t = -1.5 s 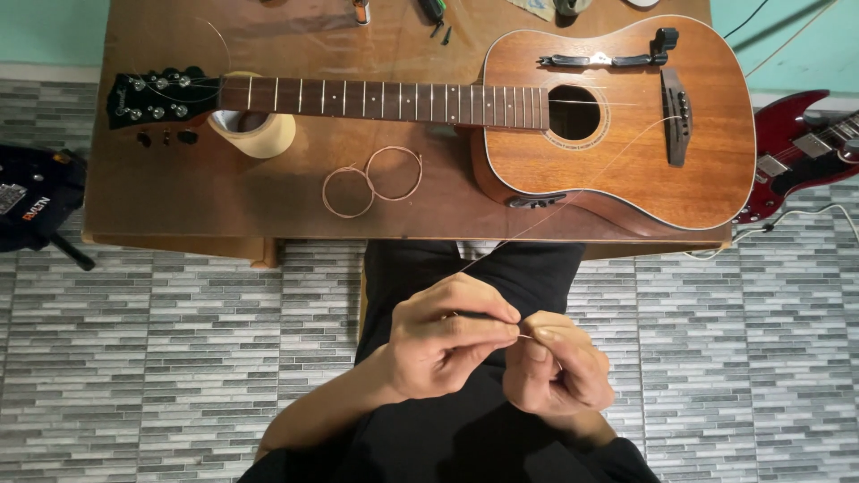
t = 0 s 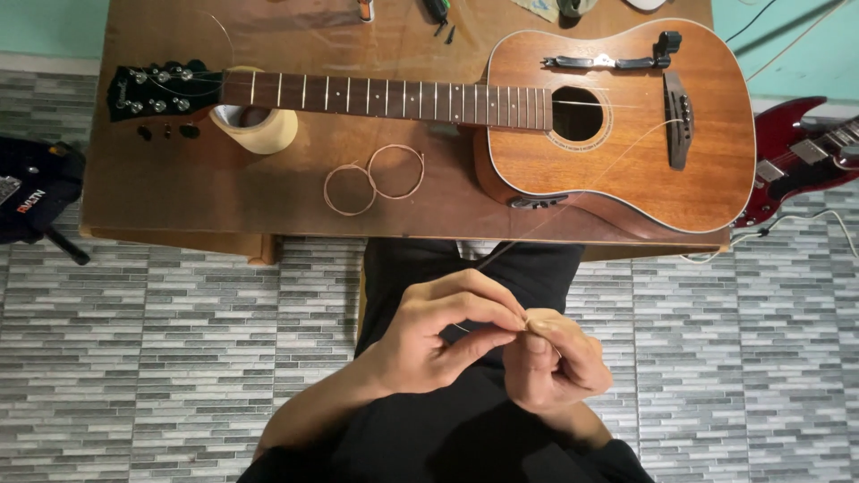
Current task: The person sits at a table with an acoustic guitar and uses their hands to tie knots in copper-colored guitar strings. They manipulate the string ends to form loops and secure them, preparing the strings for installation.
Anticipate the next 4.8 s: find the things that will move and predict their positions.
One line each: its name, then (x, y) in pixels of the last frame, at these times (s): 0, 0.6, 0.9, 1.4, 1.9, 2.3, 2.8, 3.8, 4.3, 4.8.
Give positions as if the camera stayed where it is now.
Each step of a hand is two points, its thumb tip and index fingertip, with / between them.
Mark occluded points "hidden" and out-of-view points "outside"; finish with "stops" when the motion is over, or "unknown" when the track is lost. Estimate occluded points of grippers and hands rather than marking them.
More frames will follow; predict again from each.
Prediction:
left hand: (512, 333)/(517, 327) (503, 327)/(503, 322) (500, 318)/(506, 319) (490, 326)/(501, 307) (483, 303)/(486, 306) (511, 325)/(509, 290) (488, 287)/(471, 292) (479, 295)/(466, 298) (479, 288)/(463, 300) (482, 294)/(473, 292)
right hand: (533, 337)/(535, 323) (538, 334)/(537, 321) (537, 328)/(538, 318) (530, 328)/(530, 316) (525, 326)/(535, 321) (527, 317)/(528, 311) (513, 303)/(516, 295) (505, 311)/(517, 308) (502, 303)/(494, 294) (505, 304)/(506, 285)

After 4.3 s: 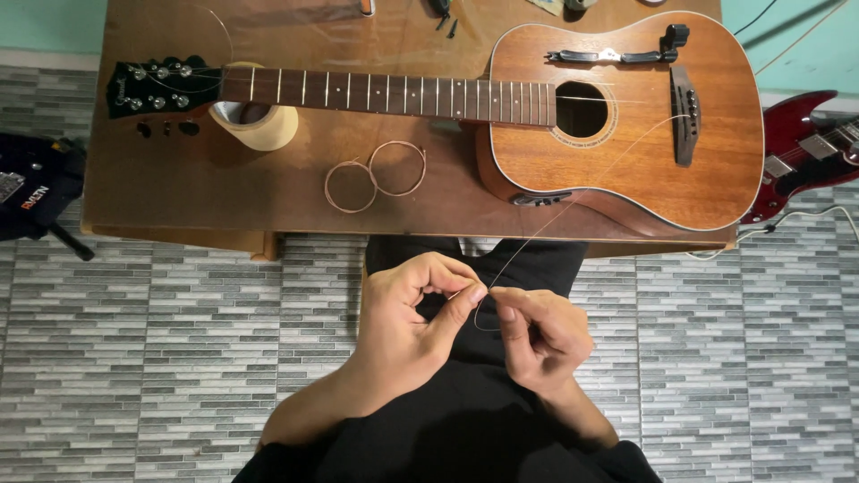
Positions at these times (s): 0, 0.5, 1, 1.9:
left hand: (481, 288)/(465, 299) (484, 293)/(475, 291) (487, 296)/(477, 305) (446, 279)/(444, 246)
right hand: (505, 302)/(497, 293) (508, 303)/(508, 284) (492, 301)/(501, 297) (379, 364)/(387, 361)

